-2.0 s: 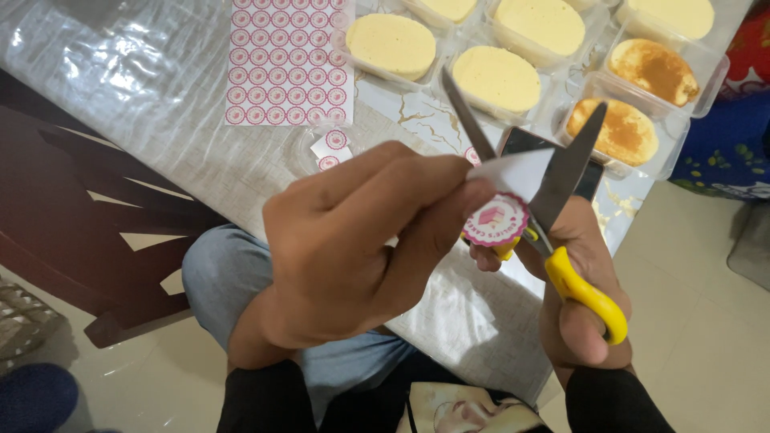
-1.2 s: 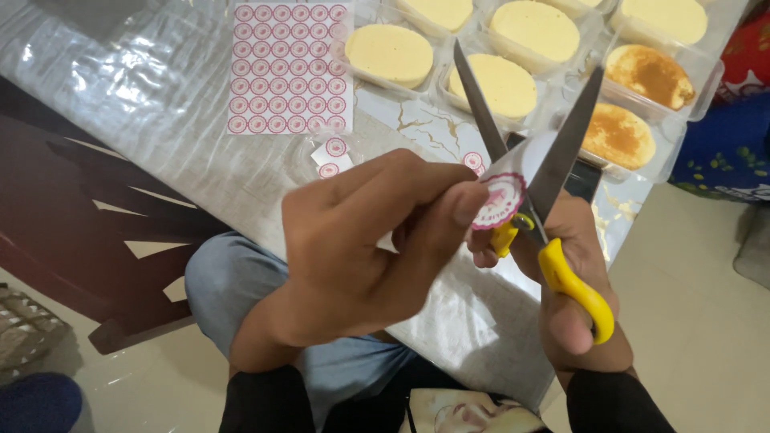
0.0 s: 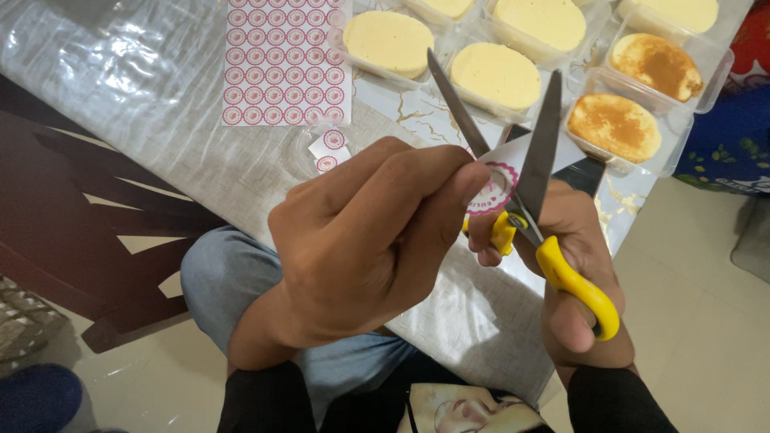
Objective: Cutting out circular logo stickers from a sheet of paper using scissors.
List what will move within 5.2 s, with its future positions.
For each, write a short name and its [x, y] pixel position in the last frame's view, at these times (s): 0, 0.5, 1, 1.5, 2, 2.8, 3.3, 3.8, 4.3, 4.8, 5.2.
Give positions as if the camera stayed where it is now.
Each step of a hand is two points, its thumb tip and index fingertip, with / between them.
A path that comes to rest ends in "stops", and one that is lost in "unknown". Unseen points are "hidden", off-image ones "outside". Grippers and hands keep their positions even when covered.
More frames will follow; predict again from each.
yellow-handled scissors: [521, 216] [706, 178] [562, 205] [549, 211] [537, 222] [511, 224] [517, 228] [556, 224] [579, 229] [563, 226] [543, 223]
round pink logo sticker with white paper margin: [492, 188] [509, 182] [528, 175] [518, 195] [511, 207] [470, 214] [471, 216] [527, 206] [544, 213] [524, 218] [499, 216]
left hand: [479, 171]/[469, 163] [360, 133]/[397, 120] [497, 179]/[474, 151] [504, 191]/[488, 189] [511, 206]/[491, 225] [459, 210]/[446, 207] [459, 212]/[450, 208] [510, 207]/[481, 218] [524, 214]/[493, 224] [508, 221]/[503, 211] [485, 223]/[481, 218]
right hand: [600, 339]/[484, 241] outside/[647, 148] [634, 288]/[544, 188] [614, 301]/[503, 214] [616, 318]/[509, 233] [587, 340]/[504, 215] [604, 347]/[488, 228] [592, 366]/[473, 205] [591, 298]/[493, 186] [623, 313]/[510, 188] [611, 341]/[507, 198]

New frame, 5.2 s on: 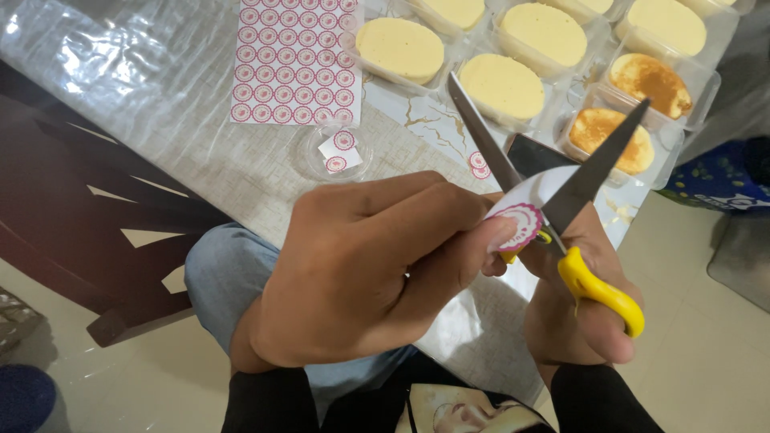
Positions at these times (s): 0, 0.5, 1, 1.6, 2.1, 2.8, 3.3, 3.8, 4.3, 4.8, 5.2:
yellow-handled scissors: [547, 232] [537, 236] [536, 235] [534, 232] [527, 188] [527, 215] [533, 224] [538, 227] [514, 224] [527, 220] [549, 230]
round pink logo sticker with white paper margin: [515, 226] [506, 233] [506, 233] [500, 229] [510, 158] [512, 183] [518, 197] [520, 200] [494, 196] [507, 199] [537, 216]
left hand: [500, 232]/[496, 228] [498, 235]/[460, 249] [498, 237]/[466, 242] [484, 229]/[467, 234] [501, 151]/[497, 146] [515, 174]/[497, 174] [517, 186]/[503, 186] [520, 187]/[506, 187] [493, 192]/[485, 186] [508, 200]/[492, 197] [529, 220]/[503, 230]
right hand: [619, 353]/[509, 206] [629, 339]/[524, 178] [601, 301]/[539, 185] [611, 340]/[521, 207] [585, 314]/[481, 209] [591, 342]/[490, 177] [601, 349]/[499, 172] [604, 340]/[499, 174] [595, 350]/[468, 234] [596, 355]/[469, 230] [552, 227]/[506, 180]

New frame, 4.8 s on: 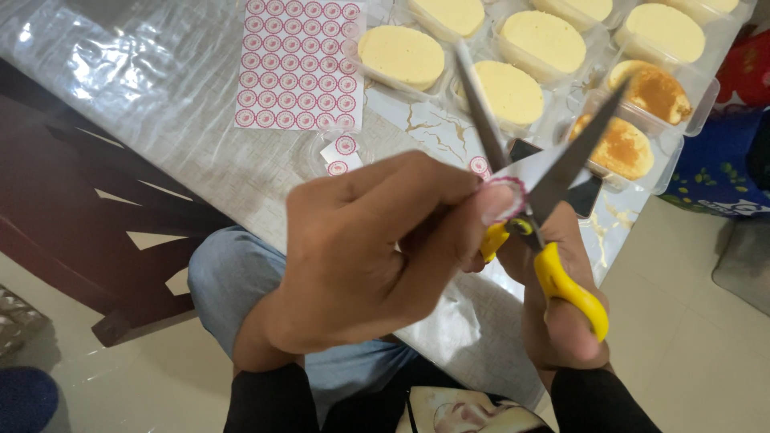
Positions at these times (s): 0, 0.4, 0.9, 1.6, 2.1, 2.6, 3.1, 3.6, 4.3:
yellow-handled scissors: [526, 223] [548, 233] [554, 236] [538, 244] [540, 225] [525, 228] [524, 222] [519, 233] [522, 231]
round pink logo sticker with white paper margin: [503, 200] [533, 217] [535, 222] [506, 239] [510, 214] [494, 213] [492, 208] [491, 218] [492, 220]
left hand: [505, 201]/[489, 198] [525, 220]/[499, 230] [526, 225]/[520, 220] [497, 244]/[477, 244] [503, 217]/[483, 228] [485, 217]/[469, 214] [486, 209]/[475, 206] [493, 215]/[476, 225] [493, 219]/[470, 230]
right hand: [592, 353]/[470, 233] [548, 228]/[506, 184] [628, 342]/[527, 177] [612, 339]/[516, 218] [613, 346]/[514, 216] [614, 328]/[499, 231] [610, 338]/[480, 224] [597, 347]/[485, 230] [603, 345]/[504, 228]

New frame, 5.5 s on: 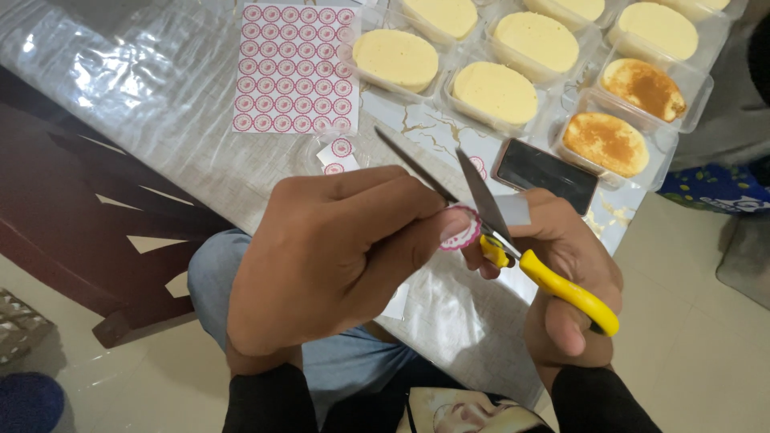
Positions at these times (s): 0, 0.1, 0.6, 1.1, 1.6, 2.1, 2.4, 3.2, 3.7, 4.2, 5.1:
yellow-handled scissors: [498, 239] [497, 241] [500, 242] [502, 244] [502, 241] [504, 242] [536, 238] [555, 249] [542, 242] [553, 224] [534, 234]
round pink logo sticker with white paper margin: [458, 227] [458, 233] [464, 229] [464, 231] [462, 231] [463, 232] [500, 228] [523, 243] [506, 238] [524, 204] [500, 214]
left hand: [454, 227]/[444, 220] [457, 235]/[450, 228] [467, 230]/[451, 227] [466, 229]/[452, 226] [458, 234]/[456, 230] [462, 234]/[453, 234] [498, 231]/[474, 237] [519, 246]/[502, 243] [507, 251]/[476, 240] [508, 195]/[514, 188] [490, 217]/[480, 226]
right hand: [586, 360]/[465, 252] [584, 345]/[478, 234] [598, 313]/[478, 245] [604, 343]/[475, 263] [590, 341]/[481, 237] [589, 346]/[488, 229] [599, 334]/[486, 214] [564, 250]/[503, 215] [608, 309]/[500, 220] [600, 333]/[527, 176] [607, 347]/[498, 211]

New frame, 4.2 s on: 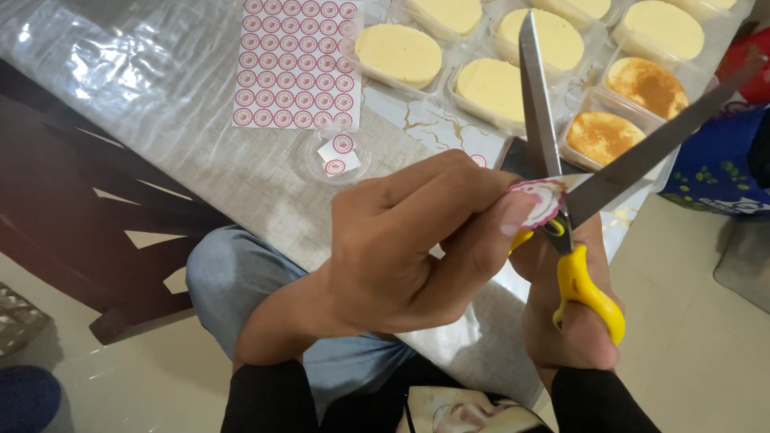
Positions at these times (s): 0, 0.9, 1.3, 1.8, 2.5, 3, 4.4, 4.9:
yellow-handled scissors: [558, 225] [538, 234] [526, 239] [562, 230] [558, 231] [538, 230] [538, 222] [523, 227]
round pink logo sticker with white paper margin: [533, 204] [509, 215] [496, 221] [535, 216] [536, 217] [503, 222] [510, 201] [487, 208]
left hand: [517, 196]/[523, 189] [498, 217]/[488, 227] [474, 221]/[476, 225] [521, 224]/[523, 220] [522, 228]/[496, 242] [492, 232]/[456, 246] [499, 199]/[500, 205] [474, 209]/[473, 214]
right hand: [609, 337]/[531, 176] [614, 350]/[501, 211] [604, 349]/[501, 215] [571, 239]/[537, 175] [587, 255]/[520, 179] [601, 330]/[502, 218] [608, 332]/[527, 224] [605, 341]/[483, 233]

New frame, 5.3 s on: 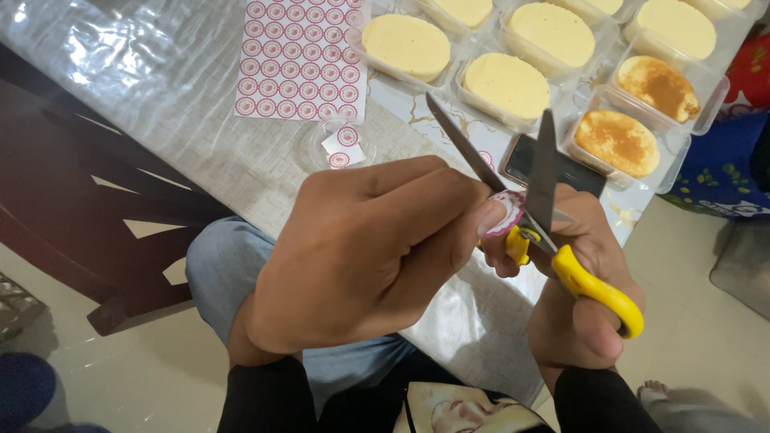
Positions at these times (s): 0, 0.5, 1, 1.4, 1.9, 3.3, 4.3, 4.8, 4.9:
yellow-handled scissors: [534, 231] [546, 231] [565, 233] [562, 239] [541, 247] [543, 240] [568, 237] [553, 233] [541, 225]
round pink logo sticker with white paper margin: [500, 213] [519, 216] [553, 220] [545, 231] [510, 242] [514, 225] [555, 231] [533, 229] [518, 218]
left hand: [488, 216]/[472, 225] [506, 216]/[509, 221] [547, 216]/[527, 230] [541, 230]/[529, 234] [505, 253]/[493, 244] [494, 213]/[497, 202] [545, 234]/[523, 230] [518, 228]/[511, 219] [507, 217]/[505, 213]
right hand: [628, 333]/[504, 233] [621, 324]/[518, 220] [599, 277]/[522, 176] [576, 245]/[519, 185] [620, 340]/[502, 224] [626, 356]/[509, 224] [631, 337]/[521, 204] [622, 315]/[522, 213] [622, 321]/[521, 207]

